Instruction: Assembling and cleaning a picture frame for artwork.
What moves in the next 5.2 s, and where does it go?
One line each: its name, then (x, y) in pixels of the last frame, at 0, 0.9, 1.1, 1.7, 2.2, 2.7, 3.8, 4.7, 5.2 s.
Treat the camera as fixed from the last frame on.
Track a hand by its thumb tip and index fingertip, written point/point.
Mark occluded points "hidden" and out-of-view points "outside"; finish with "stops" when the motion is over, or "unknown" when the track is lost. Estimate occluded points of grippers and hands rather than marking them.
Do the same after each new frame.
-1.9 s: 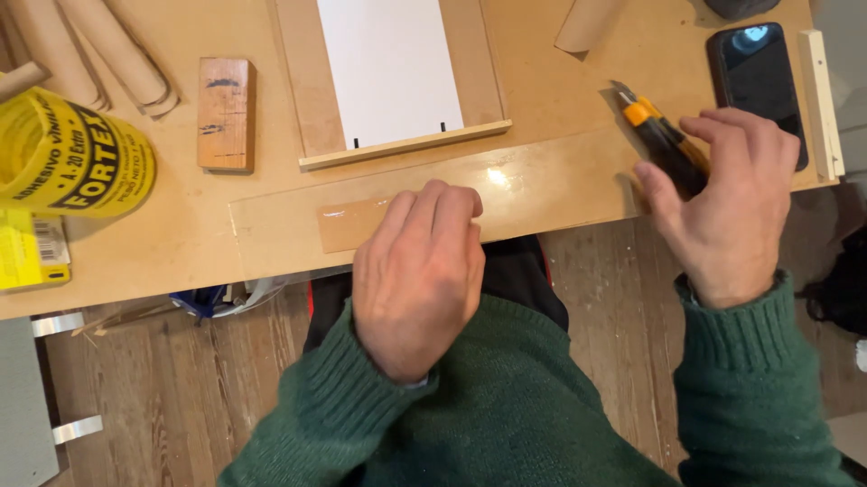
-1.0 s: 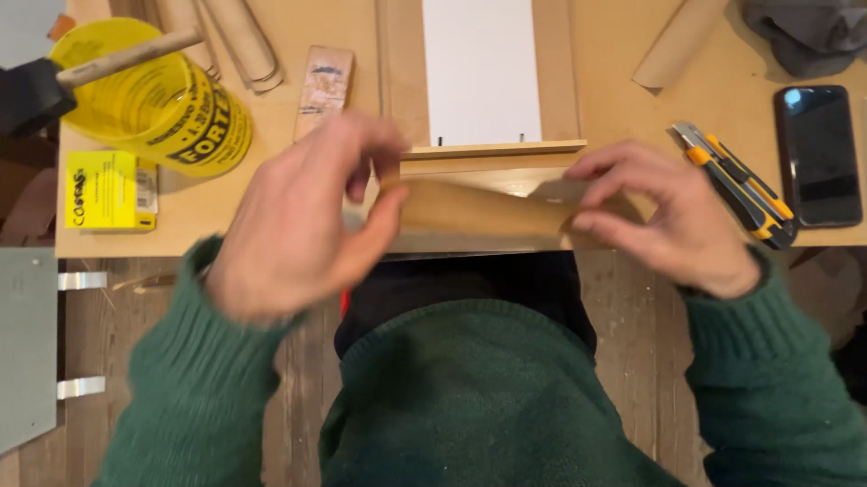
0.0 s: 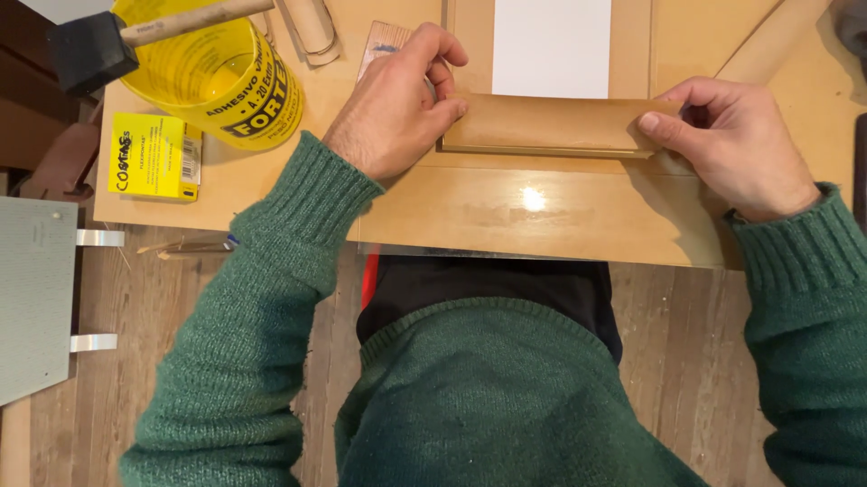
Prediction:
brown paper tape strip: (555, 126) (553, 127) (552, 128) (550, 129) (551, 128) (551, 129) (549, 132) (549, 133) (537, 130)
left hand: (456, 103)/(451, 63) (447, 113)/(438, 75) (449, 122)/(442, 79) (445, 127)/(441, 85) (445, 127)/(439, 86) (446, 127)/(434, 112) (428, 139)/(438, 128) (564, 246)/(513, 157) (594, 252)/(567, 162)
right hand: (647, 122)/(645, 125) (648, 125)/(642, 121) (648, 126)/(642, 121) (646, 126)/(640, 122) (646, 128)/(641, 122) (647, 128)/(641, 124) (644, 134)/(642, 130) (639, 133)/(638, 130) (625, 133)/(629, 131)

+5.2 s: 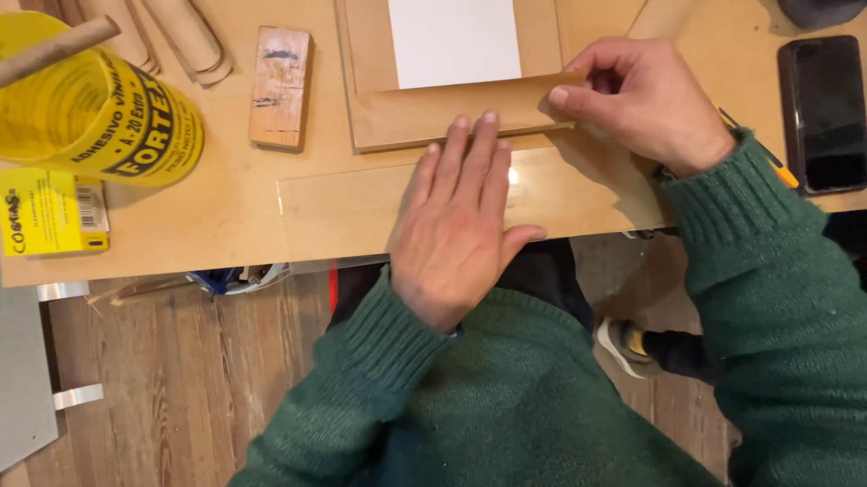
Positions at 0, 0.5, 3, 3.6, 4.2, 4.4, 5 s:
brown paper tape strip: (463, 110) (468, 113) (484, 110) stops
grey cloth: (820, 12) (820, 12) hidden hidden (530, 374) (543, 382) (542, 373)
left hand: (540, 232)/(496, 141) (554, 231)/(514, 141) (429, 289)/(432, 293) (463, 342)/(454, 313) (489, 371)/(506, 337) (485, 399)/(488, 361) (513, 418)/(512, 376)
right hand: (557, 98)/(563, 94) (554, 118)/(571, 91) unknown

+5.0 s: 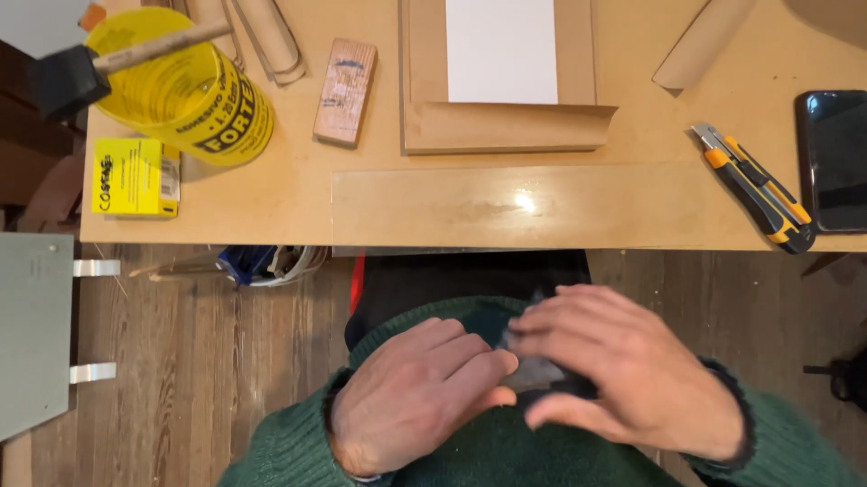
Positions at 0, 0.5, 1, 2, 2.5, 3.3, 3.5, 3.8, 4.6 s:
grey cloth: (534, 363) (551, 393) (539, 277) (550, 83) (537, 75) (580, 78) stops
left hand: (503, 406)/(505, 364) (498, 345)/(499, 315) (416, 15)/(400, 10) (410, 33)/(390, 19) (401, 37)/(389, 17) (400, 34)/(400, 22) (403, 43)/(399, 23) (402, 51)/(400, 27) (404, 55)/(396, 30)
right hand: (541, 427)/(532, 322) (576, 416)/(559, 383) (531, 312)/(532, 269) (568, 115)/(586, 98) (565, 102)/(579, 92) (594, 105)/(615, 99) (598, 109)/(615, 100) (598, 104)/(615, 89) (598, 104)/(616, 89)

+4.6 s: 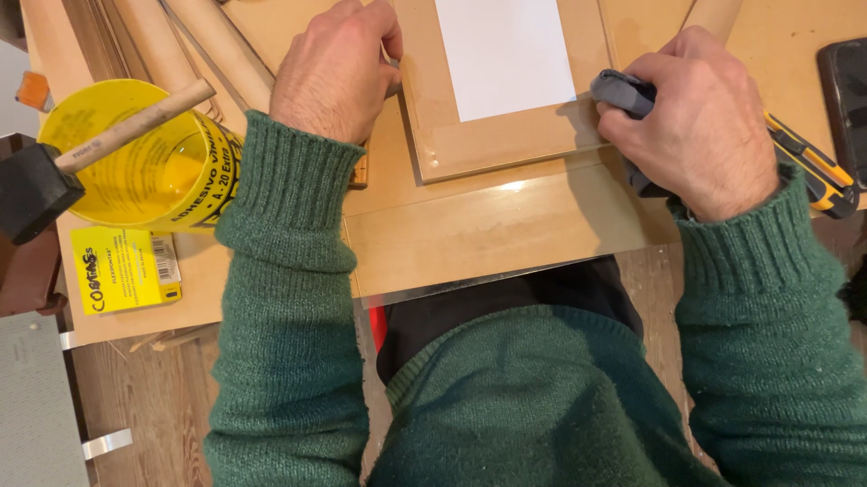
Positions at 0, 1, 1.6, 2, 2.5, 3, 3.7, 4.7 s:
grey cloth: (625, 100) (423, 178) (695, 75) (661, 71) stops
left hand: (394, 72)/(382, 47) (391, 78)/(387, 60) (391, 72)/(386, 61) (393, 68)/(380, 64) stops
right hand: (615, 101)/(632, 82) (440, 195)/(453, 162) (667, 94)/(709, 8) (600, 161)/(609, 142) (480, 169)/(494, 162) (533, 167)/(539, 156) (628, 135)/(659, 112) (614, 108)/(652, 79)

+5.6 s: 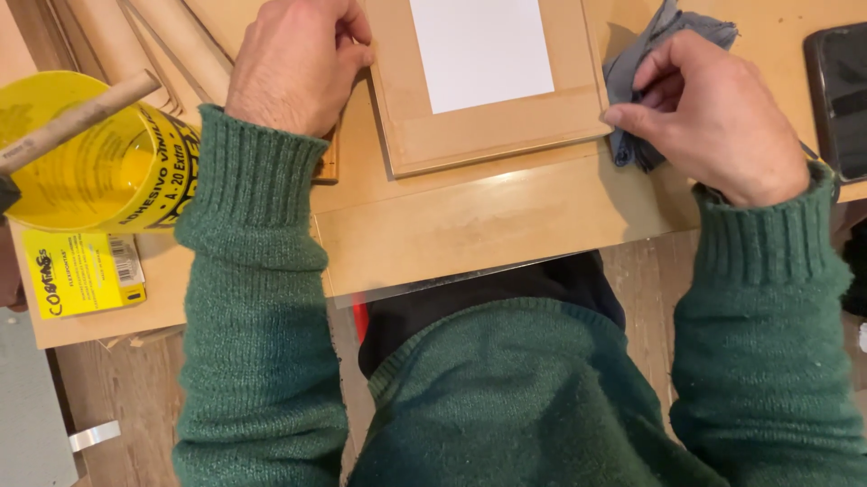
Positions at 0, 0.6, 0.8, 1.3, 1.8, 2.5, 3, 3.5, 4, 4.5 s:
left hand: (367, 51)/(354, 41) (360, 46)/(344, 36) (348, 72)/(337, 69) (344, 50)/(328, 55) (368, 49)/(350, 44) (377, 54)/(354, 55) (375, 56)/(352, 53) (373, 55)/(349, 53) (372, 57)/(351, 53) (377, 51)/(357, 48)
right hand: (613, 111)/(644, 89) (631, 132)/(651, 103) (629, 135)/(646, 104) (612, 114)/(622, 99) (437, 147)/(419, 140) (429, 145)/(401, 138) (430, 117)/(407, 111) (416, 114)/(395, 102) (429, 172)/(390, 159) (581, 138)/(551, 109)

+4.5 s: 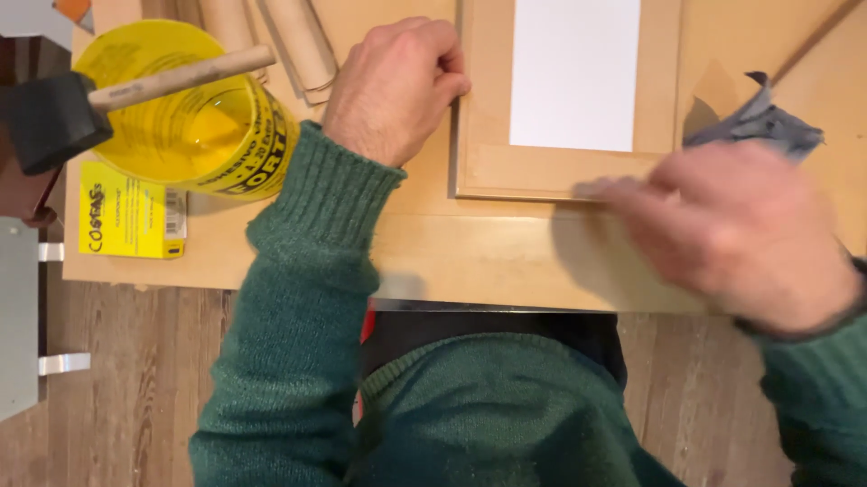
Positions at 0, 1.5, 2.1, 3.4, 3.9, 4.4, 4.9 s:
grey cloth: (759, 129) (641, 466) (597, 429) (562, 231) (473, 151) (459, 196) (454, 150)
left hand: (462, 77)/(444, 70) outside/(672, 389) (561, 417)/(555, 391) (478, 51)/(458, 42) (474, 55)/(453, 50) (474, 53)/(453, 48) (468, 51)/(451, 50)
right hand: (641, 206)/(620, 172) outside/(718, 483) (614, 426)/(632, 395) (543, 220)/(536, 194) (490, 167)/(474, 133) (492, 219)/(477, 182) (484, 168)/(469, 137)

